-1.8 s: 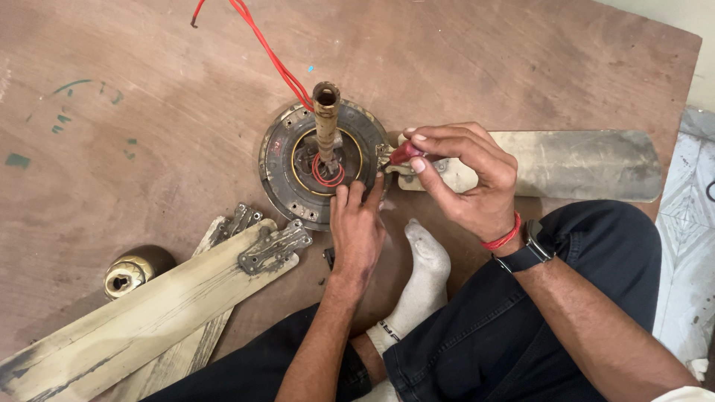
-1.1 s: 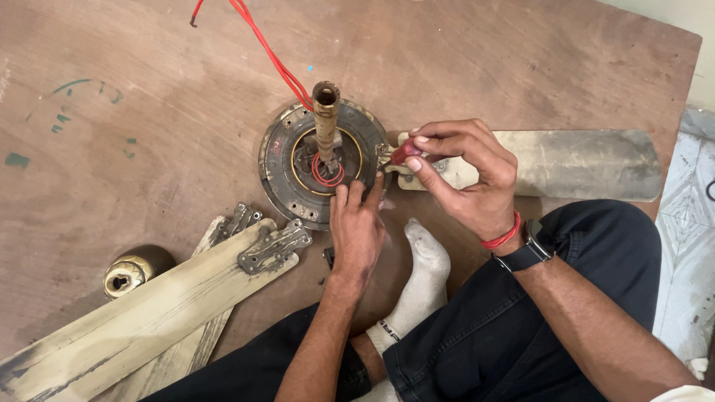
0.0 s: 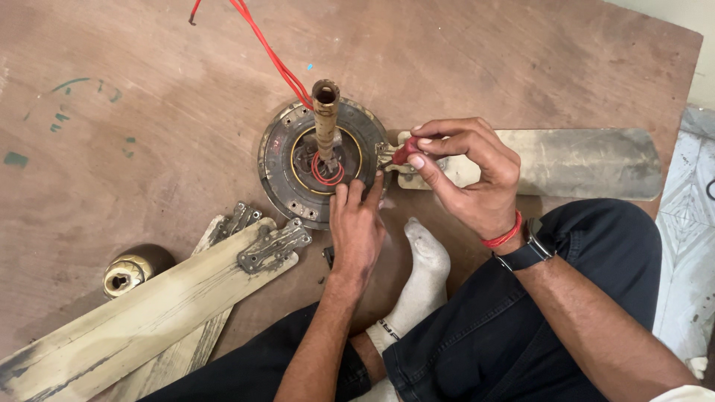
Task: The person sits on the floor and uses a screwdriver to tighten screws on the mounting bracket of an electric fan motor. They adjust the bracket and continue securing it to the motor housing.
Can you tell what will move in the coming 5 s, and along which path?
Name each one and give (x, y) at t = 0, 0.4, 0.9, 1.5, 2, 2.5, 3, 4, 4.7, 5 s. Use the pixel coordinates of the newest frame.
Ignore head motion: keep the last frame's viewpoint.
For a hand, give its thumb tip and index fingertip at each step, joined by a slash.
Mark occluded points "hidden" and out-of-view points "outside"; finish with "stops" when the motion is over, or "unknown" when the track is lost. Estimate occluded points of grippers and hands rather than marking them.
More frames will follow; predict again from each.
right hand: (413, 155)/(427, 147) (413, 154)/(427, 147) (412, 155)/(420, 141) (412, 154)/(419, 144) (410, 156)/(421, 144) (412, 155)/(417, 143) (409, 162)/(417, 146) (407, 159)/(411, 142) stops

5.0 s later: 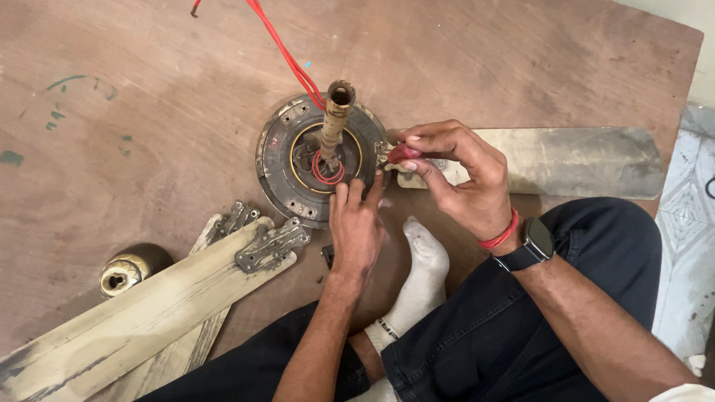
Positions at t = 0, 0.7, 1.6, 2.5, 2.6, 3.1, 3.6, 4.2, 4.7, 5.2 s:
red-handled screwdriver: (401, 153) (403, 154) (425, 191) (472, 253) (471, 252) (469, 248) (487, 202) (508, 149) (508, 140) (504, 133)
cream fan blade with metal bracket: (535, 161) (535, 161) (535, 161) (535, 161) (535, 161) (535, 161) (535, 161) (625, 167) (612, 156) (592, 150)
round fan motor with shaft and red wires: (323, 161) (323, 161) (323, 161) (323, 161) (323, 161) (323, 161) (372, 196) (362, 161) (357, 145) (356, 137)
small metal screw: hidden hidden hidden hidden (389, 283) (373, 262) hidden hidden hidden hidden
left hand: (369, 213)/(378, 172) (368, 212)/(376, 175) (378, 276)/(377, 260) (384, 294)/(386, 287) (386, 287)/(381, 282) (365, 265)/(364, 259) (411, 218)/(331, 182) (407, 188)/(333, 148) (401, 174)/(331, 137) (403, 170)/(334, 127)
right hand: (408, 161)/(413, 142) (410, 159)/(418, 142) (438, 200)/(415, 190) (406, 276)/(400, 267) (402, 283)/(395, 268) (390, 266)/(384, 257) (443, 168)/(438, 159) (439, 204)/(440, 149) (438, 186)/(436, 134) (437, 182)/(433, 129)

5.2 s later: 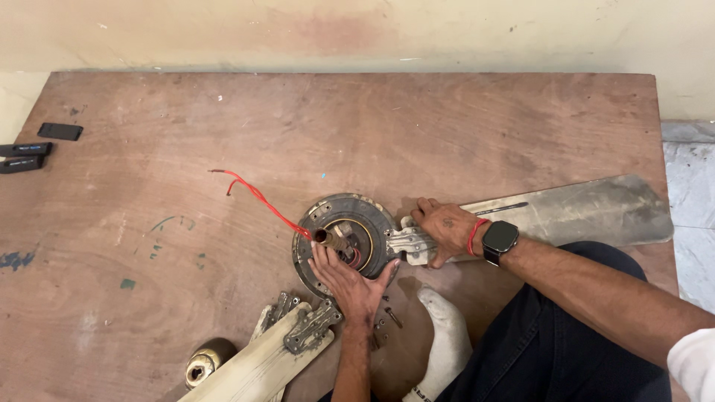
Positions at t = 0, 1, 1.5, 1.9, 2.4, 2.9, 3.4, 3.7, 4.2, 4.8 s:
red-handled screwdriver: (485, 211) (485, 216) (485, 217) (479, 221) (471, 227) (464, 223) (461, 220) (460, 218) (461, 222) (404, 200)
right hand: (437, 265)/(422, 221) (432, 267)/(423, 222) (431, 272)/(420, 222) (407, 226)/(401, 213) (395, 238)/(387, 233) (397, 241)/(389, 235) (394, 241)/(389, 236) (394, 243)/(391, 236) (389, 247)/(391, 234) (402, 210)/(388, 200)

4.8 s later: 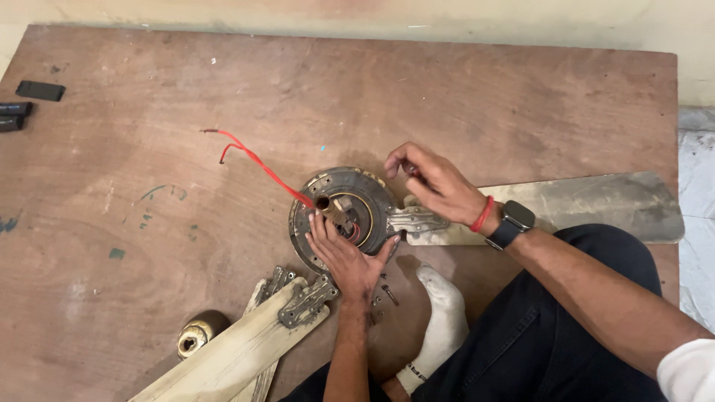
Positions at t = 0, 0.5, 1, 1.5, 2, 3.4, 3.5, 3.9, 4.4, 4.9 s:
red-handled screwdriver: (411, 171) (407, 179) (398, 192) (396, 196) (394, 195) (386, 199) stops
right hand: (408, 181)/(393, 170) (408, 188)/(395, 190) (400, 180)/(414, 197) (396, 183)/(412, 198) (400, 190)/(400, 200) (392, 209)/(388, 196) (391, 207)/(388, 196) (391, 204)/(391, 190) (391, 209)/(391, 196) (390, 208)/(394, 196)

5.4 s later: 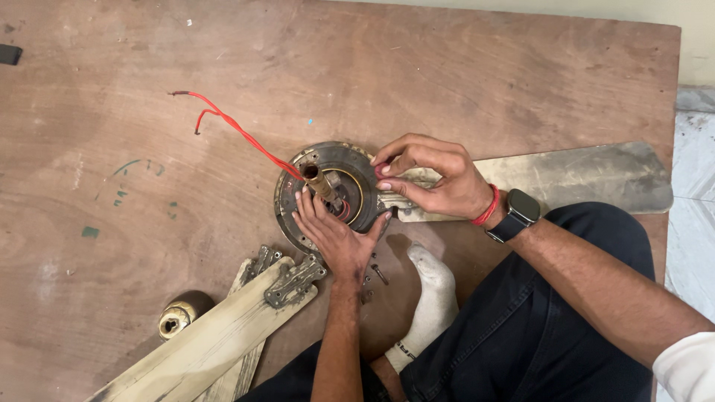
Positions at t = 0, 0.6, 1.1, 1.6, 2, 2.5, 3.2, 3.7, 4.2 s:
right hand: (386, 187)/(392, 178) (386, 190)/(388, 185) (383, 197)/(389, 189) (384, 201)/(387, 189) (381, 201)/(388, 189) (382, 199)/(383, 187) (382, 193)/(388, 180) stops

